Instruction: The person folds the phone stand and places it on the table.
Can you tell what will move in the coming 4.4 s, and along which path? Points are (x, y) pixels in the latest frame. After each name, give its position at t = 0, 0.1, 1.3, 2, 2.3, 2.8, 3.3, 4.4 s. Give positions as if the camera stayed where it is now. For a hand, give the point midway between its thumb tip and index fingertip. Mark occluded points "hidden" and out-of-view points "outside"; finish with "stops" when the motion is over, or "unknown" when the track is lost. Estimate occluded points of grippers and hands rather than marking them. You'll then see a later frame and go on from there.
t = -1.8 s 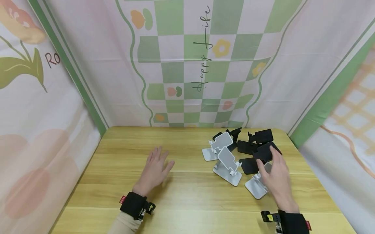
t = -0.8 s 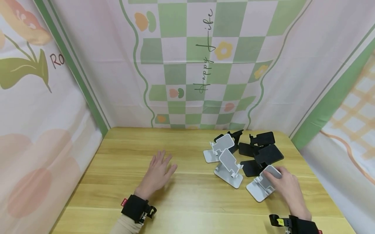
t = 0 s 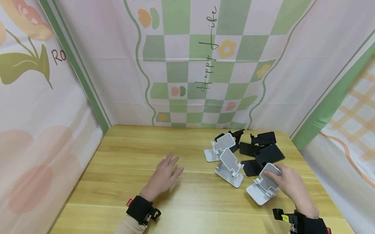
white folding phone stand: (264, 185) (263, 184) (225, 160) (209, 169) (207, 171) (206, 169) (203, 166) (201, 167)
left hand: (187, 164) (188, 164) (201, 164) (208, 169) (209, 172) (207, 172) (204, 169) (203, 170)
right hand: (276, 170) (275, 169) (234, 148) (212, 157) (210, 159) (210, 155) (206, 157) (206, 159)

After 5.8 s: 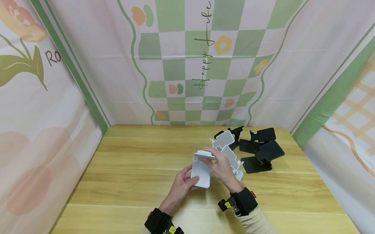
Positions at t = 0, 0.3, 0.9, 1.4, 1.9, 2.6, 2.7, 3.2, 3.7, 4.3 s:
white folding phone stand: (202, 168) (201, 168) (199, 166) (198, 169) (196, 169) (194, 169) (193, 168) (193, 166) stops
left hand: (204, 171) (204, 171) (201, 170) (201, 170) (200, 171) (200, 170) (200, 170) (198, 169) (196, 170) (194, 171)
right hand: (206, 157) (206, 156) (206, 151) (201, 155) (202, 160) (200, 166) (200, 167) (198, 172) (196, 175) (194, 177)

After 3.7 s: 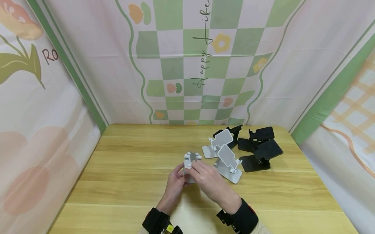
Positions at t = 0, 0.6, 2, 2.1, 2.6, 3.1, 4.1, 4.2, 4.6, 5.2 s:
white folding phone stand: (191, 164) (191, 164) (189, 163) (189, 163) (190, 162) (189, 161) (189, 161) (189, 161) (189, 162) (181, 158)
left hand: (195, 169) (192, 170) (190, 167) (190, 167) (190, 164) (189, 159) (189, 160) (190, 160) (190, 161) (181, 158)
right hand: (194, 175) (192, 177) (203, 155) (203, 156) stops

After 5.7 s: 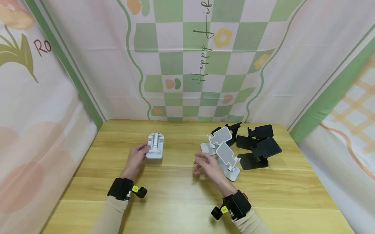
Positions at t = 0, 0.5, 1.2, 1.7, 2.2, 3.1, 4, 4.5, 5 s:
white folding phone stand: (155, 146) (146, 153) stops
white folding phone stand: (227, 162) (227, 162) (227, 162) (227, 162) (227, 162) (227, 162) (225, 164) (224, 166) (219, 165)
left hand: (155, 145) (147, 152) (145, 153) (145, 154) (141, 148) (170, 145) (181, 149) (186, 152) (185, 153)
right hand: (202, 157) (201, 159) (200, 159) (200, 159) (209, 152) (231, 144) (229, 149) stops

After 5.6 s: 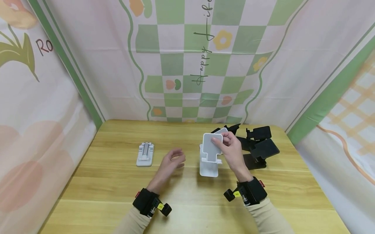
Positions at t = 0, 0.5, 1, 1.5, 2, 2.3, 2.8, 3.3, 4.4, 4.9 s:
white folding phone stand: (210, 155) (204, 155) (201, 155) (200, 154) (200, 154) (200, 155) (200, 156) (200, 157) (200, 161) (200, 162)
left hand: (189, 154) (199, 158) (202, 163) (201, 161) (201, 161) (201, 162) (200, 163) stops
right hand: (222, 138) (216, 138) (213, 139) (207, 142) (204, 148) stops

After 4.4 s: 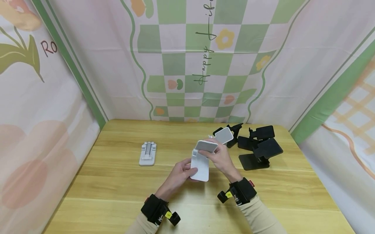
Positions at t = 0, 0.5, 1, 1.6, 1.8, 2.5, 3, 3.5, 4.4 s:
white folding phone stand: (202, 161) (202, 162) (201, 161) (198, 160) (198, 161) (194, 161) (192, 159) stops
left hand: (204, 165) (204, 165) (203, 164) (202, 162) (201, 163) (198, 162) (195, 160) stops
right hand: (207, 148) (208, 148) (209, 145) (207, 144) (206, 145) (201, 154) (198, 162) (197, 165) (203, 154)

